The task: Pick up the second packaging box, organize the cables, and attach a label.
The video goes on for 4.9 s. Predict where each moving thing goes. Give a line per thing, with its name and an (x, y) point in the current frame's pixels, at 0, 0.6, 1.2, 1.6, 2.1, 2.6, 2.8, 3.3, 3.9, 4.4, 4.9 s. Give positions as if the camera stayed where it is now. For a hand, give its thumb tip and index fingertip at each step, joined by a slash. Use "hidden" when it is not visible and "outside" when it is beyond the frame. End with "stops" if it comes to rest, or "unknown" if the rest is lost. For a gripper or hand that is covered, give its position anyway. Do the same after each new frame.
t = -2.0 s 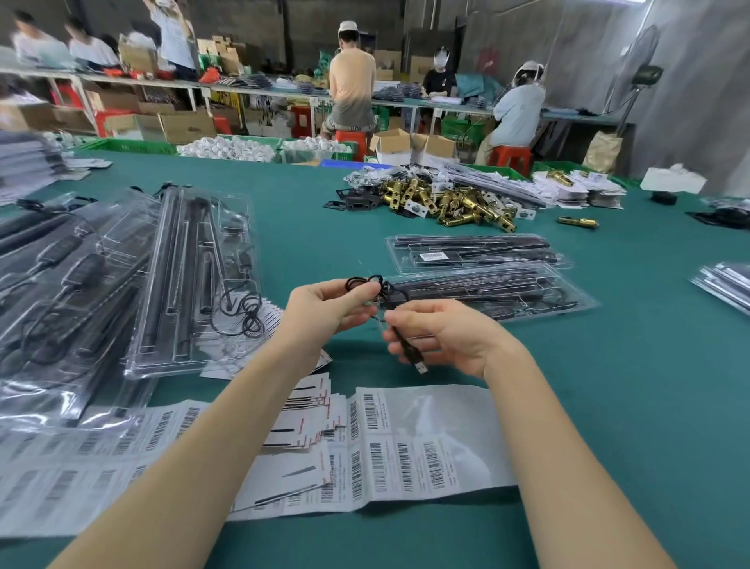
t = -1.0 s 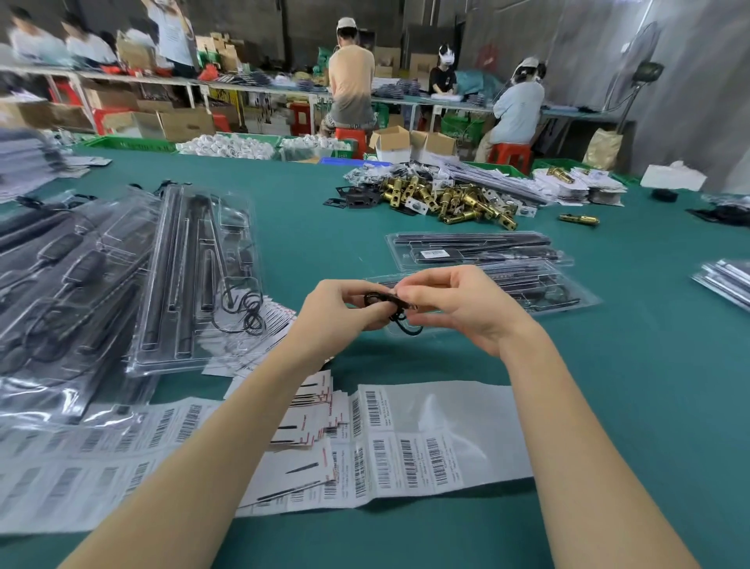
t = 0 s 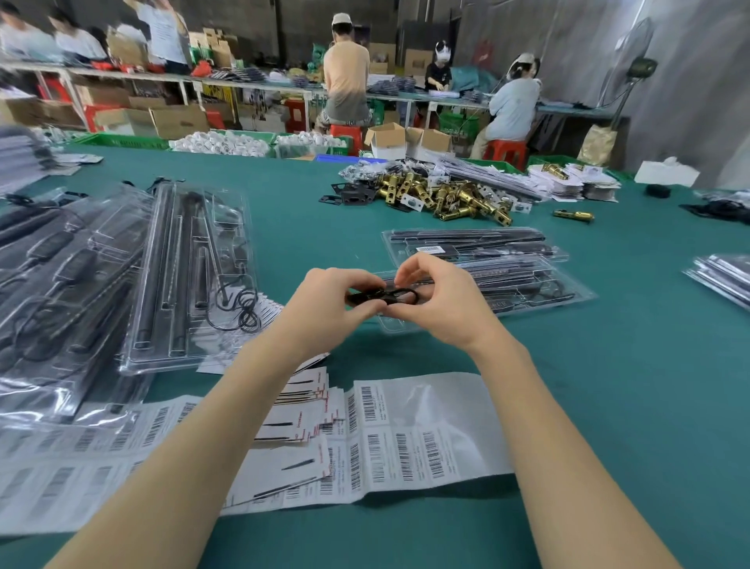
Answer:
clear plastic blister packaging box: (490, 286) (476, 290) (473, 291) (476, 287) (485, 278) (481, 286) (484, 286) (489, 285) (527, 272) (478, 306) (504, 286)
black USB cable: (382, 296) (366, 277) (365, 278) (364, 284) (362, 281) (359, 283) (362, 285) (383, 289) (406, 296) (427, 310) (432, 309)
left hand: (381, 302)/(387, 287) (351, 282)/(358, 279) (352, 284)/(359, 281) (351, 288)/(359, 285) (348, 286)/(356, 285) (346, 287)/(352, 288) (349, 291)/(354, 289) (372, 297)/(373, 285) (406, 309)/(410, 289) (422, 311)/(428, 297) (424, 305)/(433, 303)
right hand: (381, 308)/(398, 283) (379, 329)/(396, 333) (375, 327)/(389, 331) (383, 334)/(385, 320) (379, 326)/(385, 325) (388, 315)/(394, 315) (397, 311)/(392, 302) (405, 306)/(410, 298) (419, 293)/(408, 286) (418, 286)/(397, 286) (442, 301)/(409, 282)

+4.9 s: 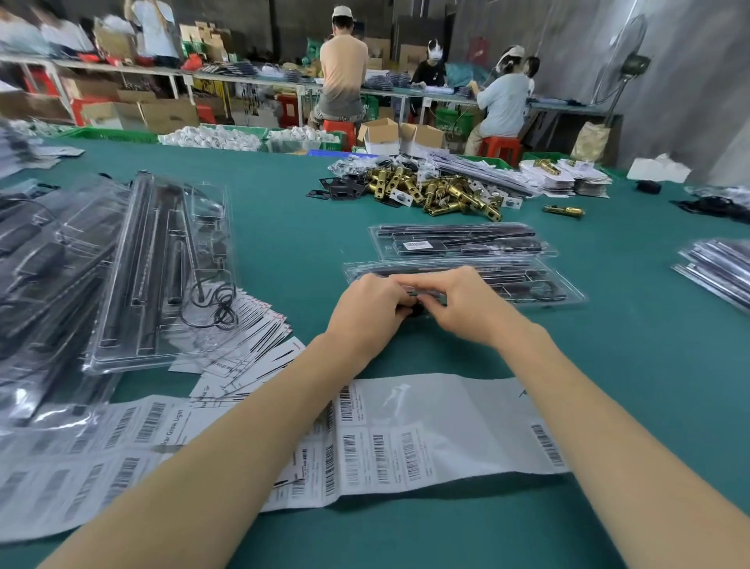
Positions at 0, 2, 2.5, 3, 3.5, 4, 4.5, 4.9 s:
clear plastic blister packaging box: (486, 280) (448, 279) stops
small white product card: hidden hidden hidden (328, 302) (409, 311) (402, 309) (400, 298) (400, 300)
right hand: (426, 297)/(393, 278) (289, 322)/(297, 325) (268, 365)/(283, 350) (342, 287)/(330, 288) (443, 315)/(430, 308) (436, 317)/(433, 317) (435, 302)/(432, 309) (430, 306)/(429, 309)

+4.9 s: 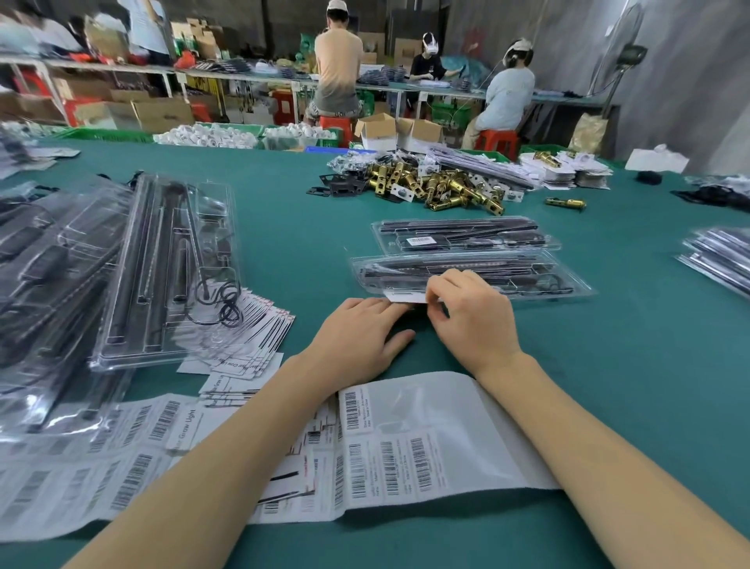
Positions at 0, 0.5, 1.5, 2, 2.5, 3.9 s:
small white product card: (407, 296) (416, 292) (409, 283) (425, 293) (434, 309) (425, 307)
left hand: (413, 326)/(409, 306) (415, 329)/(407, 299) (443, 340)/(422, 291) (436, 337)/(418, 297) (440, 336)/(424, 291) (451, 338)/(425, 296)
right hand: (438, 302)/(437, 305) (440, 297)/(436, 284) (431, 287)/(431, 280) (445, 299)/(450, 290) (447, 304)/(444, 292) (460, 314)/(458, 320)

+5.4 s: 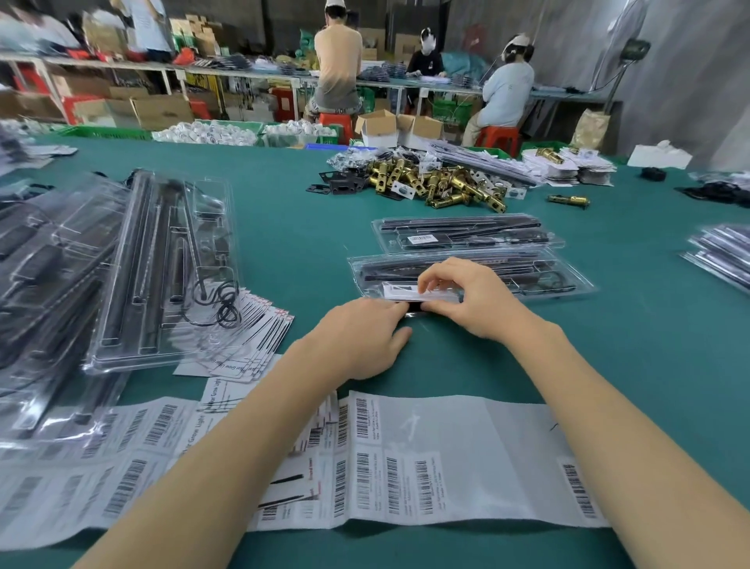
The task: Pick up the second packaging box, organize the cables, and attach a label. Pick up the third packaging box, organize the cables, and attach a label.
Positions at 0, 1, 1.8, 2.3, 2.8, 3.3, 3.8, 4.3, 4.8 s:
clear plastic blister packaging box: (486, 269) (474, 268) (492, 271) (493, 279) (456, 277) (451, 285) (441, 253) (399, 277) (451, 281)
small white product card: (412, 293) (411, 294) (540, 307) stops
left hand: (409, 326)/(399, 317) (385, 311)/(375, 307) (390, 308)/(376, 298) (366, 288)/(353, 288) (326, 290)/(329, 284) (318, 296)/(323, 288) (305, 243)/(314, 278) (370, 272)/(375, 300) (343, 287)/(307, 256)
right hand: (424, 304)/(419, 294) (439, 306)/(426, 290) (444, 316)/(450, 314) (434, 322)/(442, 306) (454, 313)/(453, 295) (453, 315)/(449, 304) (437, 258)/(410, 242) (423, 236)/(422, 242) (458, 289)/(460, 291)

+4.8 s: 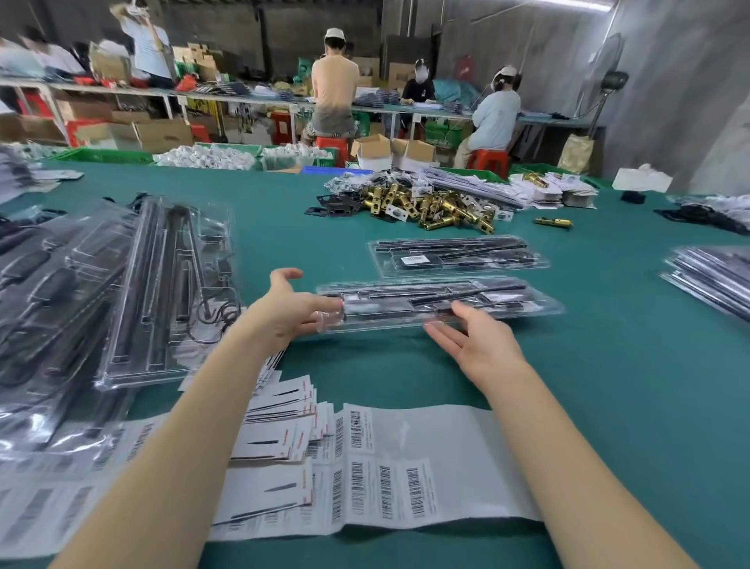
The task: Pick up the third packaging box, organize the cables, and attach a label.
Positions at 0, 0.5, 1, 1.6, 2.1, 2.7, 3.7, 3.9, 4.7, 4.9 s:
clear plastic blister packaging box: (436, 302) (435, 306) (463, 306) stops
long sheet of barcode labels: (337, 467) (337, 467) (345, 445) (340, 407) (345, 401) (346, 397) (346, 395) (345, 397) (358, 446) (367, 429)
small white barcode sticker: (417, 492) (417, 492) (417, 492) (417, 492) (417, 492) (400, 364) (397, 361) (396, 361) (445, 323) (428, 328)
left hand: (339, 306)/(305, 276) (357, 303)/(348, 296) (392, 423)/(389, 390) (393, 334)/(391, 330) (388, 338)/(389, 330) (388, 323)/(387, 325) (390, 326)/(388, 326) (390, 325)/(388, 327) (450, 377)/(432, 363) (417, 309)/(392, 315)
right hand: (447, 308)/(450, 309) (409, 340)/(408, 326) (409, 326)/(406, 327) (398, 362)/(388, 353) (403, 352)/(404, 343) (397, 348)/(393, 337) (395, 342)/(393, 334) (393, 343)/(393, 337) (454, 317)/(447, 302) (445, 317)/(441, 310)

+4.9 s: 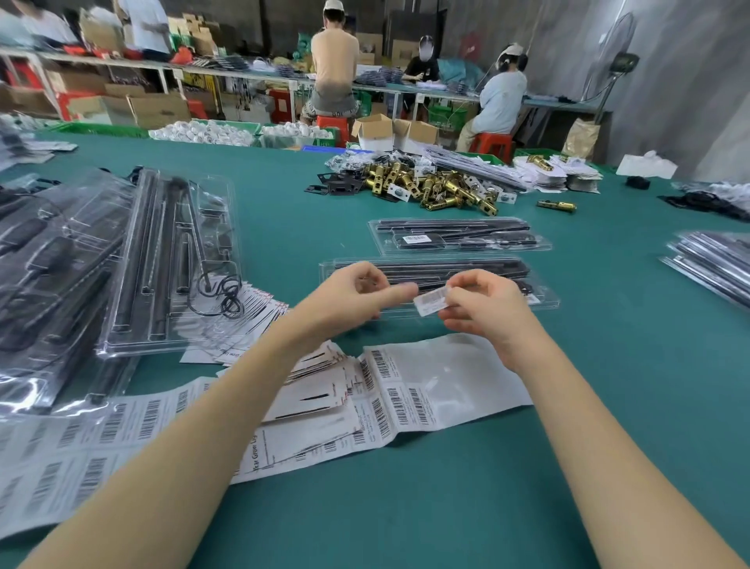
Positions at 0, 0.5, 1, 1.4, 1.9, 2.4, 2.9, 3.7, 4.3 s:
clear plastic blister packaging box: (436, 279) (436, 279) (436, 279) (436, 279) (436, 279) (436, 279) (436, 279) (452, 264) (455, 207)
small white barcode sticker: (431, 302) (384, 277) (378, 287) (382, 283) (375, 290) (376, 294) (380, 286) (386, 273) (386, 273)
left hand: (420, 284)/(394, 291) (371, 278)/(367, 275) (363, 273)/(365, 267) (370, 279)/(366, 275) (358, 281)/(360, 280) (364, 293)/(367, 296) (361, 302)/(372, 295) (368, 261)/(335, 255) (406, 213)/(394, 219)
right hand: (447, 294)/(443, 287) (396, 264)/(394, 265) (391, 277)/(394, 281) (395, 276)/(397, 278) (387, 279)/(390, 284) (387, 279)/(387, 282) (387, 303)/(365, 292) (378, 281)/(388, 271) (413, 282)/(411, 293)

